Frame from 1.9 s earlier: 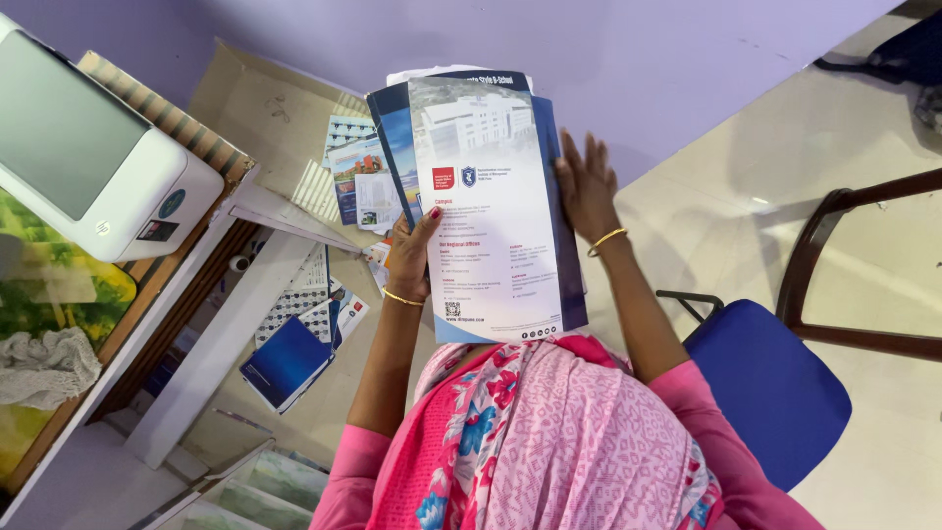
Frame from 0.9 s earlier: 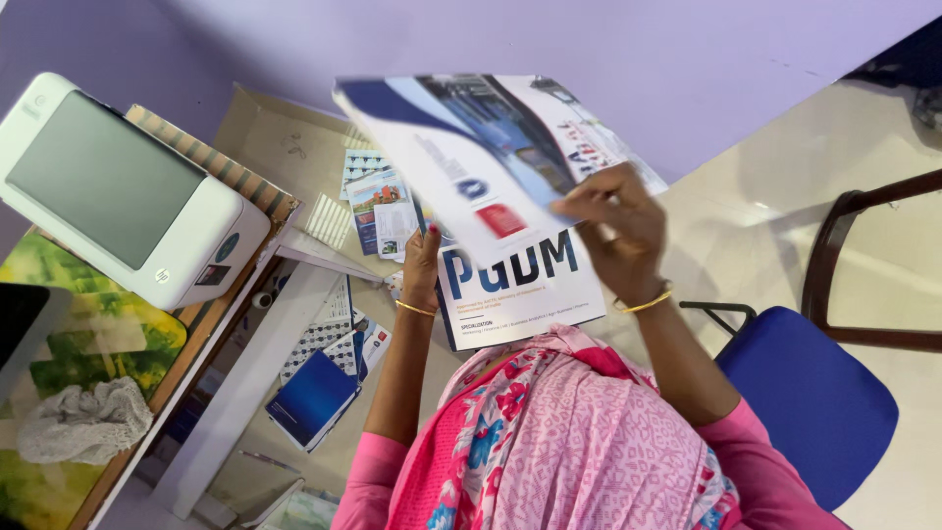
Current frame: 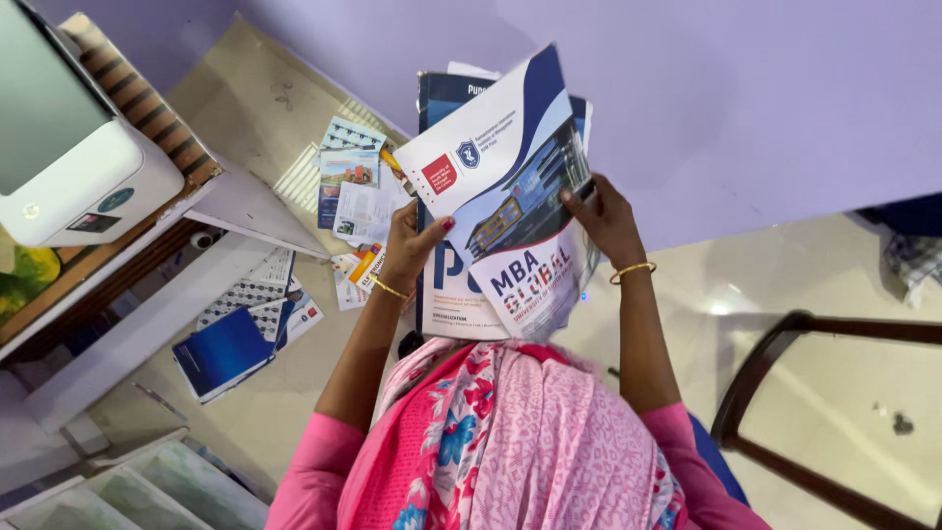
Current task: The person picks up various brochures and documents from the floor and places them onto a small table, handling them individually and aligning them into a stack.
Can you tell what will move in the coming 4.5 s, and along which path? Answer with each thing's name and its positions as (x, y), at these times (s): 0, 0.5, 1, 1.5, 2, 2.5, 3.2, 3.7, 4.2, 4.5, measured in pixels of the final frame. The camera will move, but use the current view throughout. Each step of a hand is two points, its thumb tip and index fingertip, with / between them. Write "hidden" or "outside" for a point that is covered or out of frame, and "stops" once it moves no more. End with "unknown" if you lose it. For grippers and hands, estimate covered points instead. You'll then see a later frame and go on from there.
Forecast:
stack of brochures with MBA Global cover: (500, 199) (491, 218) (451, 236) (419, 283) (379, 263) (334, 308) (151, 433) outside outside outside
left hand: (447, 221)/(451, 210) (458, 219)/(453, 209) (408, 281)/(407, 266) (400, 360)/(384, 324) (420, 330)/(406, 310) (386, 381)/(372, 365) (233, 495)/(232, 473) (52, 506)/(51, 487) outside outside
right hand: (563, 191)/(571, 180) (563, 179)/(561, 197) (518, 224)/(532, 239) (461, 277)/(461, 251) (417, 278)/(406, 225) (366, 229)/(346, 187) (149, 502)/(97, 486) outside outside outside

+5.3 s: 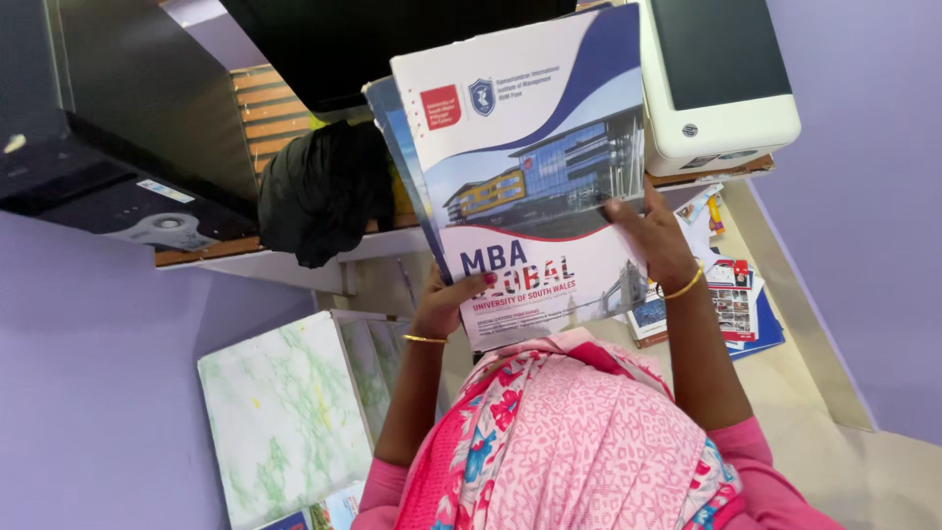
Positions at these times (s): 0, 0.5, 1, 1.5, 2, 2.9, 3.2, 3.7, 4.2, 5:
stack of brochures with MBA Global cover: (527, 180) (596, 194) (492, 257) (354, 369) (310, 401) (304, 392) (291, 397) (285, 402) (281, 390) (281, 390)
left hand: (487, 283)/(483, 261) (549, 251)/(569, 228) (470, 375)/(462, 363) (354, 486)/(343, 479) (327, 466)/(317, 465) (356, 428)/(339, 448) (349, 427)/(314, 453) (377, 425)/(337, 448) (387, 438)/(339, 443) (504, 397)/(481, 368)
right hand: (612, 203)/(612, 170) (655, 203)/(655, 180) (548, 279)/(545, 253) (379, 376)/(374, 357) (296, 367)/(285, 368) (302, 354)/(284, 347) (299, 355)/(263, 349) (326, 352)/(285, 344) (419, 334)/(395, 315) (643, 384)/(633, 376)

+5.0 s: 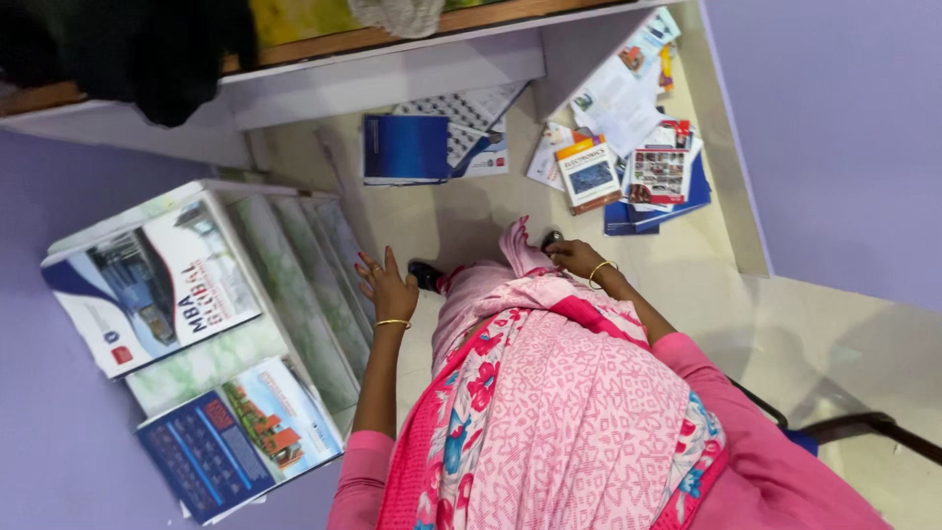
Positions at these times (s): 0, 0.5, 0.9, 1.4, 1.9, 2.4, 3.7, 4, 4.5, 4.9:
stack of brochures with red photo-collage cover: (661, 172) (661, 172) (661, 172) (661, 172) (661, 172) (674, 169) (865, 169) outside outside outside
left hand: (410, 276)/(384, 248) (501, 268)/(497, 249) (546, 181)/(549, 185) (633, 224)/(636, 217) (664, 253)/(666, 247) (635, 205)/(632, 193) (765, 202)/(761, 201) (847, 166)/(857, 173) outside outside
right hand: (550, 255)/(543, 248) (718, 273)/(711, 267) (696, 312)/(699, 304) (757, 326)/(762, 313) (743, 267)/(744, 257) (680, 200)/(690, 193) (897, 217)/(888, 216) outside outside outside

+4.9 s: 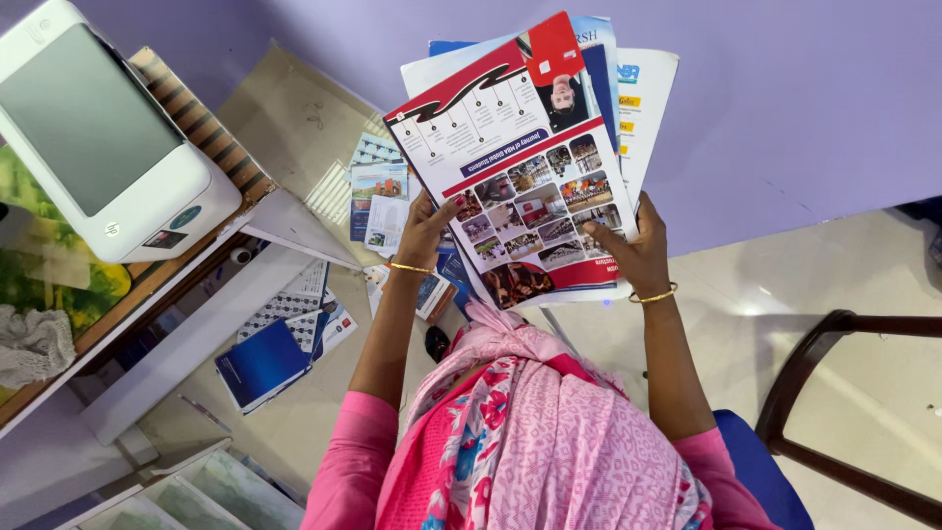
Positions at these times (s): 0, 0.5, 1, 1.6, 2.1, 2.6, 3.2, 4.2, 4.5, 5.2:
stack of brochures with red photo-collage cover: (523, 169) (491, 211) (525, 203) (549, 206) (510, 218) (434, 237) (404, 268) (520, 291) (551, 280) (485, 315)
left hand: (458, 204)/(459, 186) (416, 208)/(428, 191) (465, 219)/(472, 198) (480, 235)/(471, 212) (472, 267)/(468, 239) (387, 291)/(389, 257) (354, 315)/(359, 282) (424, 331)/(437, 316) (465, 343)/(473, 319) (425, 373)/(428, 346)
right hand: (585, 222)/(606, 194) (553, 225)/(576, 190) (569, 246)/(562, 233) (593, 249)/(594, 228) (569, 253)/(588, 207) (529, 245)/(540, 213) (491, 270)/(488, 245) (555, 330)/(567, 296) (590, 324)/(603, 292) (534, 352)/(538, 325)

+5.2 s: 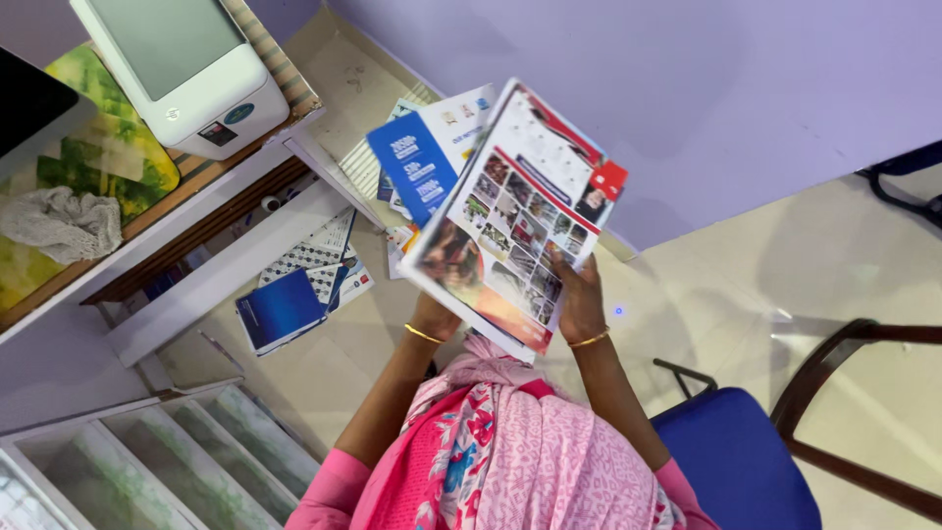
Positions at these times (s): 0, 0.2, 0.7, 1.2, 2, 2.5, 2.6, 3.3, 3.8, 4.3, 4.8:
stack of brochures with red photo-collage cover: (518, 218) (487, 227) (395, 275) (411, 267) (451, 284) (460, 298) (466, 294) (573, 262) (428, 261) (275, 304) (104, 322)
left hand: (455, 265)/(460, 243) (403, 301)/(438, 284) (359, 324)/(371, 299) (377, 338)/(390, 306) (398, 350)/(405, 314) (381, 307)/(402, 304) (376, 306)/(398, 299) (354, 310)/(368, 284) (367, 346)/(383, 331) (250, 360)/(256, 327) (113, 393)/(102, 373)
right hand: (562, 256)/(568, 233) (518, 267)/(531, 238) (441, 303)/(475, 257) (524, 283)/(543, 254) (583, 296)/(570, 271) (506, 347)/(531, 297) (516, 339)/(528, 306) (596, 323)/(600, 313) (470, 325)/(475, 299) (348, 308)/(358, 242) (173, 299)/(157, 268)

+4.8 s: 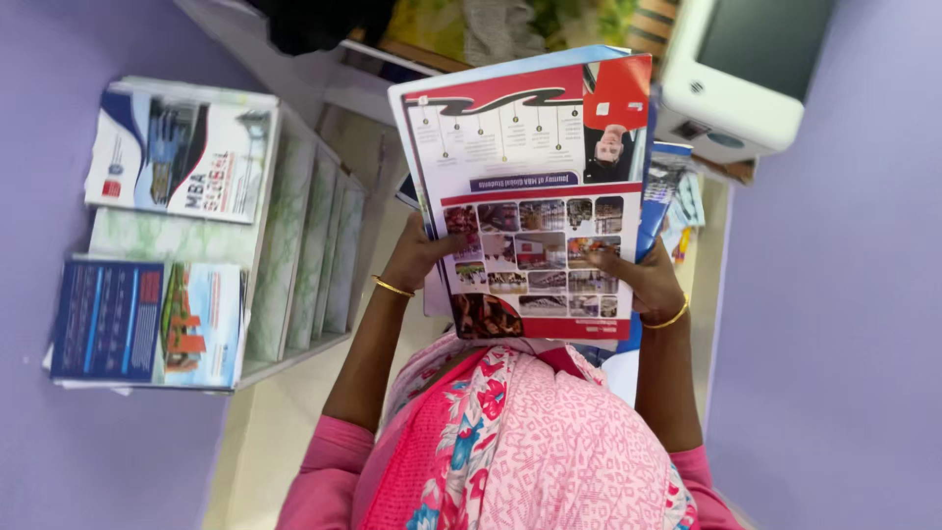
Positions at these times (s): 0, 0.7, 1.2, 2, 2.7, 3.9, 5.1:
stack of brochures with red photo-collage cover: (530, 199) (398, 200) (281, 282) (171, 182) (164, 151) (171, 155) (167, 147)
left hand: (469, 245)/(475, 219) (411, 292)/(396, 279) (307, 354)/(301, 351) (222, 254)/(228, 269) (223, 215)/(178, 235) (279, 199)/(220, 192) (298, 280)/(282, 267)
right hand: (600, 255)/(607, 213) (463, 186)/(453, 149) (338, 258)/(327, 237) (206, 139)/(191, 106) (246, 118)/(225, 98) (255, 172)/(213, 152) (254, 175)/(218, 167)

